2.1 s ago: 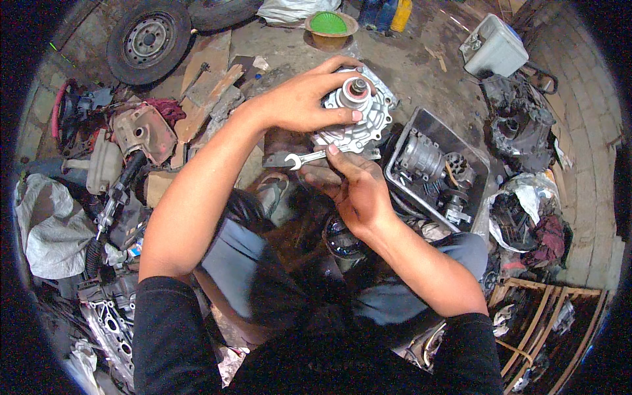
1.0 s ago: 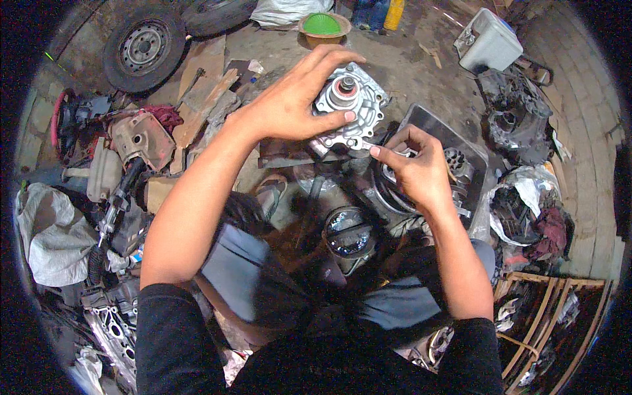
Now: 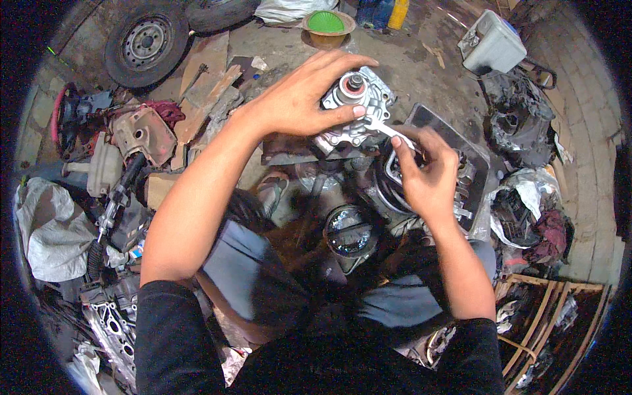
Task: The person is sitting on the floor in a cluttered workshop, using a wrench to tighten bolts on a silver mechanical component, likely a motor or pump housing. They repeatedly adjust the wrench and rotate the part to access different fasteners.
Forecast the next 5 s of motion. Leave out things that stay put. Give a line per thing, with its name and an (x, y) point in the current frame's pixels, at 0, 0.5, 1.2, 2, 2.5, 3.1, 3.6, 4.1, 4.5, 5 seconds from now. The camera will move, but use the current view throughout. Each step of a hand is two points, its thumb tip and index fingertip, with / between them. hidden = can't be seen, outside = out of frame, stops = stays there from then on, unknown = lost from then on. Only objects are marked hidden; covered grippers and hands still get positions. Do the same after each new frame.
silver open-end wrench: (393, 133) (367, 175) (349, 171) (391, 126) (397, 123) (356, 180) (358, 176) (384, 150) (393, 120) (391, 134)
right hand: (397, 143)/(398, 135) (368, 181)/(366, 184) (343, 181)/(340, 181) (390, 119)/(389, 124) (412, 134)/(409, 131) (352, 192)/(353, 189) (354, 180)/(354, 182) (383, 150)/(393, 156) (384, 109)/(391, 112) (408, 126)/(401, 125)

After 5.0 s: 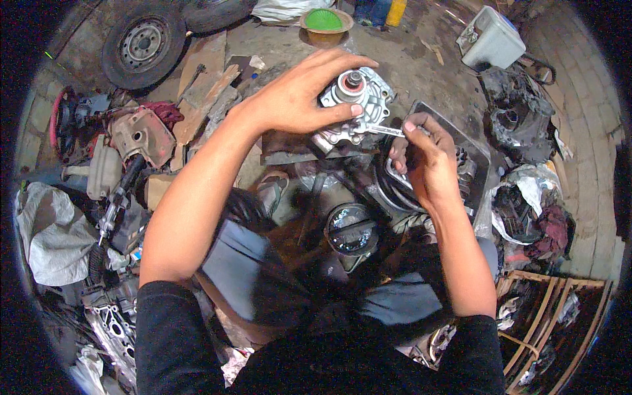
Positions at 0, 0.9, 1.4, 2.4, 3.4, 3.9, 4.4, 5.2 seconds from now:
silver open-end wrench: (390, 131) (356, 172) (359, 171) (400, 120) (353, 176) (356, 173) (382, 154) (401, 149)
right hand: (407, 123)/(399, 123) (354, 188)/(345, 183) (357, 184)/(354, 180) (419, 117)/(417, 116) (346, 185)/(338, 189) (351, 185)/(351, 192) (387, 159)/(393, 163) (419, 158)/(410, 152)

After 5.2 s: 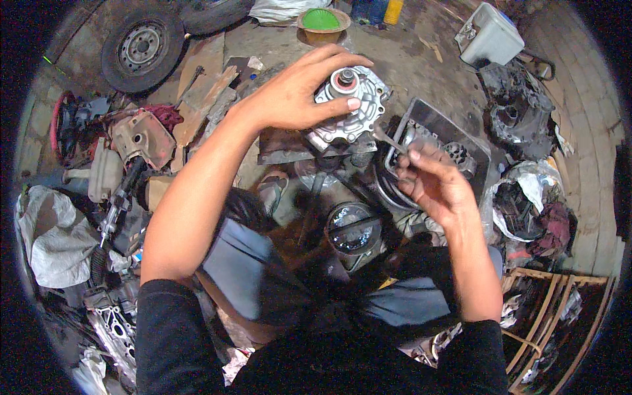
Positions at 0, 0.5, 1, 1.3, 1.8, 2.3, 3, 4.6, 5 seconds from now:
silver open-end wrench: (397, 146) (349, 180) (341, 170) (352, 172) (379, 150) (387, 110) (387, 154) (386, 104) (389, 108)
right hand: (415, 154)/(406, 149) (344, 194)/(338, 187) (334, 179)/(329, 179) (347, 184)/(346, 187) (383, 150)/(385, 156) (384, 106)/(382, 107) (398, 161)/(373, 158) (376, 101)/(382, 95) (409, 115)/(409, 116)

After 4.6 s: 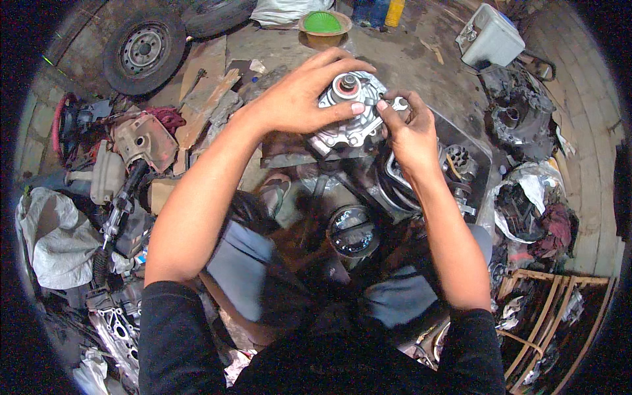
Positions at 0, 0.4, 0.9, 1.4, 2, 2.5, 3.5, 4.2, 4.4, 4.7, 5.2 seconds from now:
silver open-end wrench: (388, 109) (390, 113) (361, 178) (344, 174) (350, 174) (381, 144) (359, 178) (341, 176) (344, 175) (362, 175) (384, 134)
right hand: (378, 106)/(384, 100) (410, 119)/(410, 120) (352, 187)/(348, 174) (336, 182)/(331, 180) (344, 178)/(340, 176) (387, 142)/(389, 147) (357, 195)/(354, 181) (334, 188)/(331, 175) (338, 184)/(334, 175) (359, 183)/(364, 186) (384, 128)/(388, 133)

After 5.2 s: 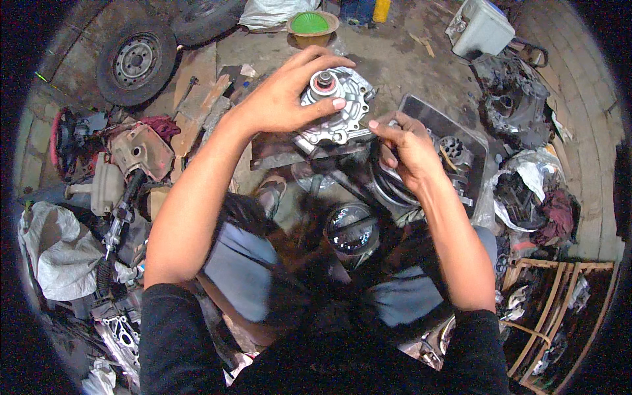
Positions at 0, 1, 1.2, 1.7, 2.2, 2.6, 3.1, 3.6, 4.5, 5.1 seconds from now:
silver open-end wrench: (371, 128) (344, 178) (329, 175) (322, 170) (327, 173) (342, 172) (365, 153) (379, 115) (355, 169) (366, 160)
left hand: (338, 104)/(349, 66) (340, 101)/(349, 66) (339, 101)/(349, 66) (340, 104)/(351, 67) (340, 101)/(350, 66) (337, 103)/(347, 67) (341, 103)/(351, 66) (338, 105)/(348, 68) (345, 116)/(353, 71) (349, 113)/(355, 68)
right hand: (370, 123)/(375, 127) (340, 181)/(334, 190) (326, 172)/(319, 185) (324, 158)/(313, 169) (325, 163)/(318, 175) (339, 165)/(334, 181) (361, 157)/(371, 163) (389, 124)/(392, 119) (354, 171)/(345, 179) (369, 156)/(371, 157)

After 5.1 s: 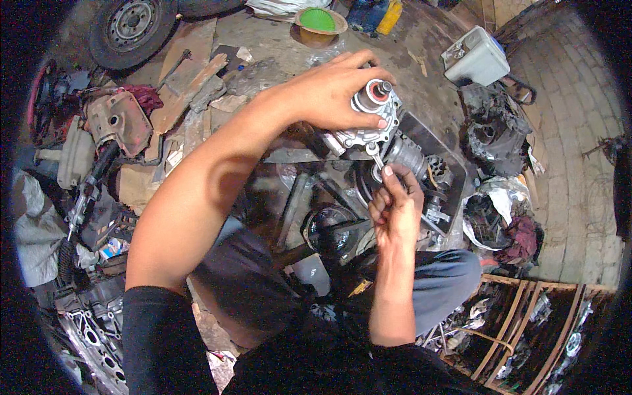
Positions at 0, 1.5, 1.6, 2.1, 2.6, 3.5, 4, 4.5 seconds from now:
silver open-end wrench: (382, 170) (360, 185) (360, 182) (373, 179) (393, 142) (394, 162) (360, 179) (343, 174)
left hand: (378, 123)/(391, 82) (386, 82)/(391, 78) (385, 83)/(391, 77) stops
right hand: (387, 167)/(386, 167) (356, 190)/(348, 180) (359, 185)/(350, 176) (375, 178)/(371, 178) (406, 134)/(399, 139) (401, 171)/(388, 163) (355, 189)/(347, 186) (335, 181)/(328, 177)

